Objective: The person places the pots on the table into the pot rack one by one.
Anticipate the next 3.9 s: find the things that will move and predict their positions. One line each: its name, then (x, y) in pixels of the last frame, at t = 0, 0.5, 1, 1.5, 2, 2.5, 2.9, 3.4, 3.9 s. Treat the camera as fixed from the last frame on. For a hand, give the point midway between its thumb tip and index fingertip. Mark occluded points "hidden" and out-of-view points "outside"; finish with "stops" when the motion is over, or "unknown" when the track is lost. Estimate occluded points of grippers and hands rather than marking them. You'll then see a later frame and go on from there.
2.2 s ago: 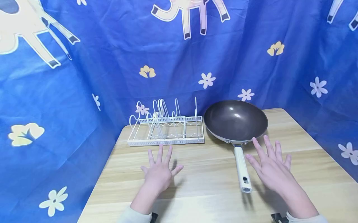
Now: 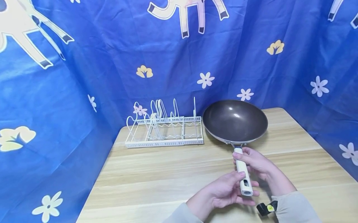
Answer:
white wok with dark interior: (235, 123) (235, 123) (235, 123) (234, 123) (236, 124) (244, 117) (247, 112) (251, 106) (248, 98)
left hand: (242, 173) (244, 174) (243, 176) (243, 176) (242, 177) (244, 179) (241, 183) (233, 191) (227, 190)
right hand: (225, 154) (224, 155) (225, 153) (224, 153) (224, 151) (228, 148) (230, 144) (230, 144) (224, 141)

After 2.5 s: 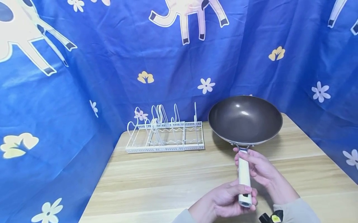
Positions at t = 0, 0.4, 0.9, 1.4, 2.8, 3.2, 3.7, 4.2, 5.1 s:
white wok with dark interior: (245, 123) (248, 118) (251, 112) (248, 104) (214, 92) (202, 93) (191, 95) (185, 97) (180, 106)
left hand: (245, 186) (243, 190) (234, 199) (228, 197) (199, 192) (191, 193) (178, 192) (169, 190) (161, 185)
right hand: (229, 154) (231, 150) (230, 150) (224, 147) (193, 147) (183, 146) (170, 148) (164, 148) (159, 150)

